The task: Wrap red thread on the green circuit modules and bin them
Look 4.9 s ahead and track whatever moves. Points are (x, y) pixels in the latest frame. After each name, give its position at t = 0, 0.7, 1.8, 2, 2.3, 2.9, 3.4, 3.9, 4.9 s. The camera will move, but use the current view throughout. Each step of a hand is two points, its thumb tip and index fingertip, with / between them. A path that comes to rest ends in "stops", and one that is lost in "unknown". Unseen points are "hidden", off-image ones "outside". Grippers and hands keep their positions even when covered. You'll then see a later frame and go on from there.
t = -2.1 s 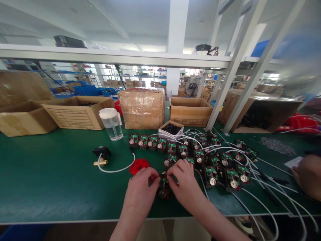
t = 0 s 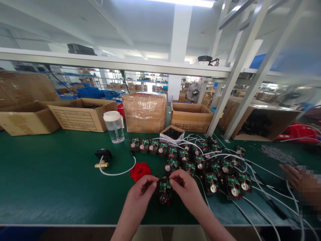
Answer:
left hand: (158, 182)/(159, 182) (159, 184)/(158, 182) (159, 182)/(158, 185) (159, 182)/(158, 185) (159, 181)/(158, 185) (159, 182)/(159, 184) (157, 186)/(159, 183) (156, 194)/(158, 182) (161, 202)/(158, 181)
right hand: (172, 180)/(170, 181) (171, 181)/(170, 181) (168, 184)/(166, 182) (169, 182)/(166, 182) (171, 178)/(169, 181) (171, 179)/(169, 181) (172, 182)/(169, 180) (175, 191)/(169, 180) (172, 204)/(168, 179)

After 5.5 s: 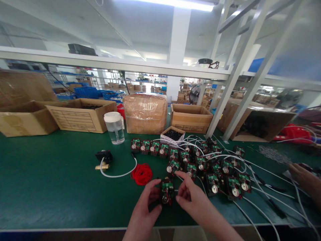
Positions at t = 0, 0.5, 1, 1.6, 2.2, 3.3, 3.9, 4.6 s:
small black plastic part: hidden hidden hidden (182, 194) (177, 209) (169, 203) (169, 194) hidden
right hand: (181, 199)/(176, 174) (171, 134)/(172, 131) (170, 133)/(172, 130) (181, 199)/(181, 195) (179, 213)/(175, 212) (176, 213)/(167, 211) (173, 198)/(170, 197) (171, 195)/(172, 198)

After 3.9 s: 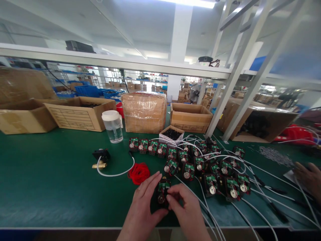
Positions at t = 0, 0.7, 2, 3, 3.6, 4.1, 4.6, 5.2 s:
left hand: (158, 206)/(161, 177) (156, 200)/(166, 179) (157, 203)/(167, 181) (157, 202)/(166, 180) (155, 200)/(166, 180) (157, 200)/(166, 180) (154, 201)/(165, 179) unknown
right hand: (170, 197)/(167, 197) (168, 194)/(169, 198) (170, 196)/(169, 200) (169, 198)/(168, 195) (169, 191)/(166, 197) (169, 196)/(166, 199) (168, 192)/(166, 196) (184, 202)/(181, 198)

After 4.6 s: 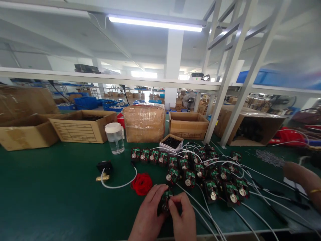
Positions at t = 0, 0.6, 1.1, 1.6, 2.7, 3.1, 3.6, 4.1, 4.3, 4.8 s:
green circuit module with white cable: (167, 200) hidden hidden hidden hidden hidden hidden (167, 198) (168, 196) (176, 181)
green circuit module with white cable: (190, 179) (190, 179) (190, 179) (189, 177) (199, 170) (201, 165) (202, 163) (193, 165) stops
green circuit module with white cable: (212, 191) (212, 191) (212, 191) (212, 191) (212, 177) (213, 171) (214, 168) stops
green circuit module with white cable: (232, 194) (232, 194) (232, 194) (232, 190) hidden hidden hidden (231, 171) stops
green circuit module with white cable: (242, 189) (242, 189) (242, 189) (242, 185) (240, 173) (239, 168) stops
right hand: (172, 200)/(170, 204) (188, 210)/(184, 207) unknown

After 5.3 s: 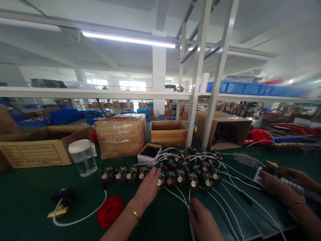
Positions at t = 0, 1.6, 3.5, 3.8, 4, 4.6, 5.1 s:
green circuit module with brass fitting: (63, 200) (63, 200) (121, 236) (139, 221) (135, 223) (139, 220) (142, 221)
left hand: (156, 188)/(162, 170) outside/(76, 234) outside/(113, 232) (137, 238)/(131, 209) (136, 234)/(134, 206) (141, 228)/(136, 203) (143, 227)/(138, 205)

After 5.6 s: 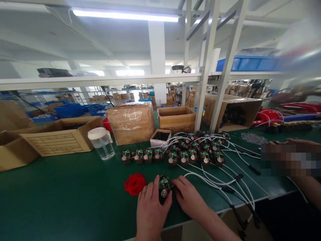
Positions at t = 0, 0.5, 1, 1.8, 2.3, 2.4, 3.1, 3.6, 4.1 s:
red thread strand: hidden hidden hidden hidden hidden hidden (122, 169) (119, 166) (134, 185)
left hand: (165, 191)/(159, 176) (165, 192)/(160, 176) (156, 195)/(149, 177) (139, 190)/(142, 190) (136, 180)/(139, 180) (135, 180)/(139, 182) (117, 157)/(116, 158) (119, 162)/(119, 165) (134, 182)/(136, 185)
right hand: (179, 190)/(171, 187) (175, 193)/(172, 193) (177, 192)/(171, 190) (177, 190)/(171, 187) (177, 190)/(171, 187) (177, 190)/(170, 188) (178, 190)/(171, 189) (175, 183)/(170, 182) (148, 189)/(139, 183)

